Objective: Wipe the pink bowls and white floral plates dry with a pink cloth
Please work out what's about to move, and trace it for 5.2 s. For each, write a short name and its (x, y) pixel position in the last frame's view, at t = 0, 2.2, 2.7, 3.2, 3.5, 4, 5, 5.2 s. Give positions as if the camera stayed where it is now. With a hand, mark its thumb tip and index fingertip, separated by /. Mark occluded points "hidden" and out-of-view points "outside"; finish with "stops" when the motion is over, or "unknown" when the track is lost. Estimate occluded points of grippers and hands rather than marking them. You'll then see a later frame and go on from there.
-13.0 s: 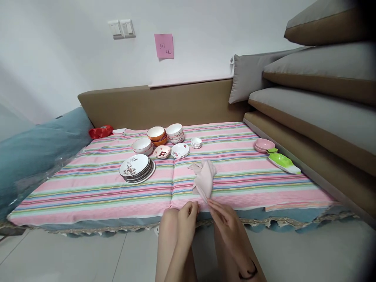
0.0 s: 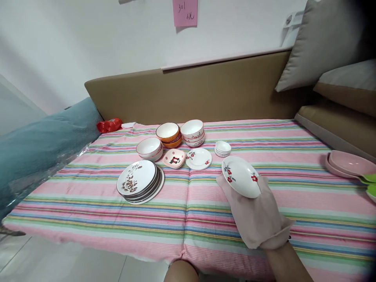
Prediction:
pink cloth: hidden hidden hidden (243, 198) (244, 199) (237, 202) (235, 206) (234, 204)
white plate with red flowers: hidden (215, 173) (223, 187) (221, 187) (223, 190) (221, 188) (221, 200) (220, 200)

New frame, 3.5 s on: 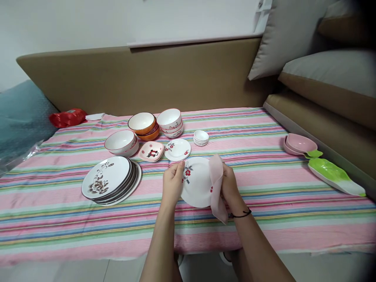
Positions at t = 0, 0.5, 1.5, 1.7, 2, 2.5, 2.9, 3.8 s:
pink cloth: (217, 187) (212, 191) (209, 195) (208, 193) (208, 194) (212, 191) (209, 191) (209, 191)
white plate with red flowers: (198, 182) (196, 180) (196, 192) (195, 191) (194, 195) (196, 180) (194, 185) (194, 181)
left hand: (184, 162)/(181, 176) (180, 162)/(180, 174) (194, 168)/(189, 181) (193, 167)/(187, 180) (194, 168)/(191, 181) (182, 162)/(181, 175) (186, 163)/(184, 176) (182, 161)/(179, 176)
right hand: (211, 167)/(214, 173) (208, 165)/(207, 167) (206, 171)/(204, 164) (204, 174)/(200, 165) (199, 175)/(200, 163) (205, 166)/(208, 170) (205, 170)/(205, 158) (206, 169)/(209, 175)

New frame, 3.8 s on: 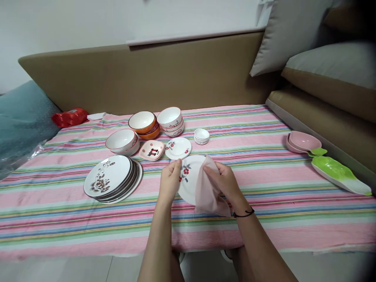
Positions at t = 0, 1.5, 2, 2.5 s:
pink cloth: (209, 190) hidden hidden (216, 187)
white plate with red flowers: (193, 179) hidden hidden (202, 163)

